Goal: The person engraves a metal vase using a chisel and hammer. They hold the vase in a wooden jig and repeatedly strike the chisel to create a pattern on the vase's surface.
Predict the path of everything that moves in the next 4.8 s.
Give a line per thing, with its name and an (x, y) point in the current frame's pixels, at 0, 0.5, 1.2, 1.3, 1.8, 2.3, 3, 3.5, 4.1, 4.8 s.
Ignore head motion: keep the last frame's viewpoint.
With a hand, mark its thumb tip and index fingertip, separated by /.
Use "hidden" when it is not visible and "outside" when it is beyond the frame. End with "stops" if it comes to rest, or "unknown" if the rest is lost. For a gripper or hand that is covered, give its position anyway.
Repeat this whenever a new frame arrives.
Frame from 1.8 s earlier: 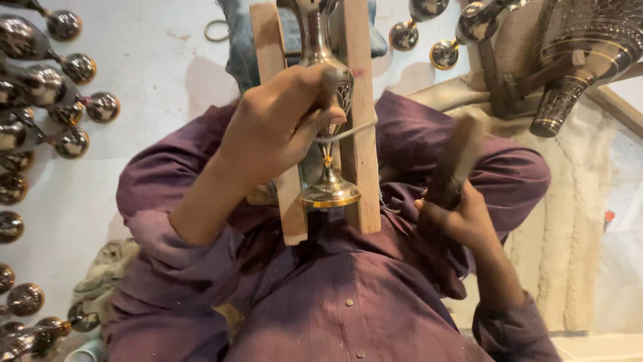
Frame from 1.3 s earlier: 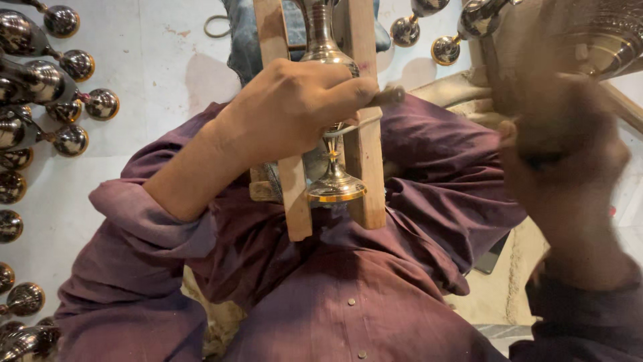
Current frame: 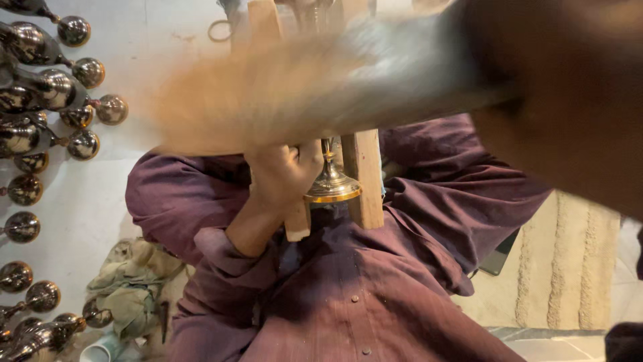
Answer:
metal chisel: (329, 89) (341, 86) (381, 74) (394, 89) (392, 84) (318, 92) (341, 89) (358, 86) (387, 91) (396, 81)
wooden mallet stick: (372, 75) (496, 58) (483, 101) (464, 104) (476, 91) (428, 60) (431, 54) (582, 68) (491, 102) (514, 78)
left hand: (311, 128)/(314, 119) (345, 113)/(340, 84) (360, 104)/(375, 80) (363, 110)/(369, 92) (357, 103)/(369, 85) (333, 101)/(317, 93) (346, 108)/(337, 97) (356, 105)/(354, 82) (351, 113)/(367, 96) (357, 99)/(369, 83)
right hand: (489, 59)/(480, 37) (549, 78)/(553, 50) (449, 147)/(476, 126) (447, 146)/(472, 128) (486, 109)/(511, 92) (512, 74)/(526, 54) (510, 65)/(506, 54) (513, 89)/(525, 92) (462, 120)/(484, 104) (455, 114)/(482, 104)

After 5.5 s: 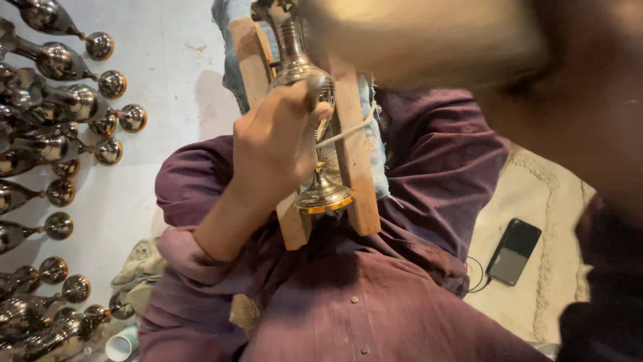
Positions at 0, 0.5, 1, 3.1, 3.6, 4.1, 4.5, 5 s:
metal chisel: (313, 94) (315, 92) (317, 91) hidden (269, 132) (297, 104) (326, 76) (170, 77)
wooden mallet stick: (452, 40) (364, 108) (470, 42) hidden (366, 76) (339, 125) (475, 29) (447, 124)
left hand: (325, 110)/(312, 89) (313, 143)/(301, 130) (330, 106)/(314, 93) (309, 104)/(294, 99) (299, 131)/(286, 135) (304, 135)/(296, 120) (333, 100)/(322, 81) (231, 85)/(222, 87)
right hand: (476, 55)/(478, 19) (473, 69)/(460, 52) (483, 63)/(488, 51) unknown

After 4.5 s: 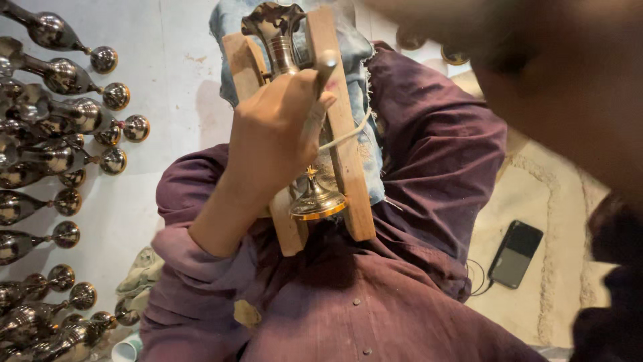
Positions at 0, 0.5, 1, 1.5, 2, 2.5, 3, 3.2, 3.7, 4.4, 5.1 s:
metal chisel: (321, 77) (162, 82) (282, 163) (286, 160) (345, 57) (374, 82) (375, 126) (382, 83) (378, 90) (284, 43) (306, 60)
wooden mallet stick: (472, 25) (447, 123) (362, 208) (353, 236) (442, 156) (473, 134) (453, 161) (486, 136) (472, 122) outside outside
small metal vase with fluted rim and gold base: (291, 80) (291, 80) (265, 102) (275, 97) (271, 108) stops
left hand: (329, 101)/(317, 83) (224, 89)/(215, 90) (306, 171)/(297, 160) (311, 165)/(303, 155) (328, 93)/(333, 51) (318, 96)/(339, 80) (322, 120)/(346, 112) (325, 96)/(347, 83) (318, 100)/(344, 90) (294, 78)/(275, 45) (305, 88)/(298, 49)
right hand: (490, 72)/(497, 64) (423, 180)/(430, 125) (341, 251)/(339, 185) (345, 266)/(341, 214) (409, 191)/(424, 167) (449, 150)/(501, 113) (439, 168)/(464, 158) (439, 166)/(482, 140) (460, 135)/(491, 119) outside (466, 20)/outside

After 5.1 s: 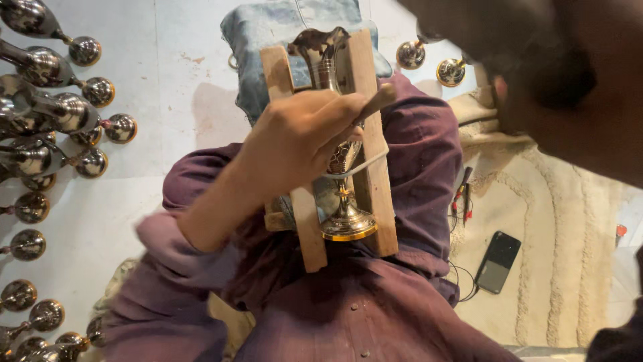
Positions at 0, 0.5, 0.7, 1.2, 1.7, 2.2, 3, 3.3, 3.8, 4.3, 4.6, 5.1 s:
metal chisel: (368, 109) (396, 135) (398, 156) (401, 121) (376, 104) (299, 96) (368, 113) (352, 105) (320, 110) (372, 119) (346, 103) (337, 97)
wooden mallet stick: (502, 40) (508, 146) (525, 178) (509, 123) (561, 81) (374, 12) (486, 85) (522, 53) (439, 23) (483, 90) (518, 54) (440, 31)
left hand: (360, 130)/(364, 100) (357, 140)/(375, 132) (348, 147)/(370, 147) (346, 129)/(374, 118) (351, 122)/(363, 103) (320, 115)/(306, 103) (358, 141)/(364, 104) (355, 132)/(355, 98) (341, 123)/(325, 108) (351, 135)/(364, 112) (354, 129)/(343, 100) (349, 128)/(339, 105)
right hand: (497, 92)/(500, 43) (509, 141)/(542, 104) (472, 161)/(512, 142) (489, 144)/(530, 112) (498, 103)/(522, 80) (476, 76)/(471, 22) (502, 151)/(517, 69) (550, 78)/(521, 36) (529, 68)/(500, 21) (528, 104)/(533, 57) (535, 85)/(539, 63) (524, 74)/(508, 20)

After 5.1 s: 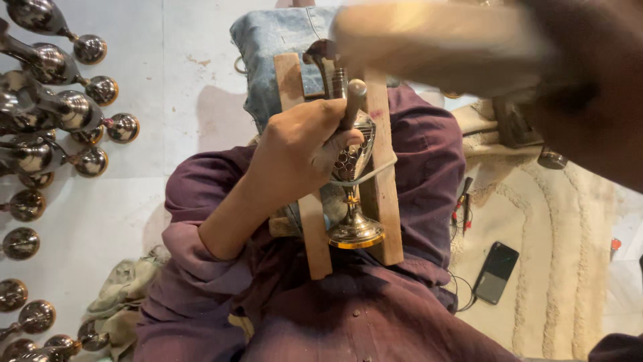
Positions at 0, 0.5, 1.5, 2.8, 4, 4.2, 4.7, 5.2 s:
metal chisel: (352, 107) (334, 197) (393, 98) (419, 120) (320, 102) (313, 112) (346, 97) (401, 135)
wooden mallet stick: (452, 45) (425, 214) (465, 109) (566, 102) (362, 27) (338, 36) (565, 29) (559, 120)
left hand: (362, 138)/(353, 115) (358, 201)/(350, 196) (385, 132)/(385, 101) (380, 133)/(391, 117) (346, 123)/(328, 118) (345, 127)/(324, 124) (361, 125)/(348, 98) (375, 145)/(389, 132)
right hand: (534, 90)/(520, 37) (411, 261)/(404, 219) (480, 151)/(496, 101) (492, 151)/(548, 113) (513, 60)/(508, 17) (515, 58)/(510, 18) (538, 67)/(532, 33) (522, 135)/(564, 115)

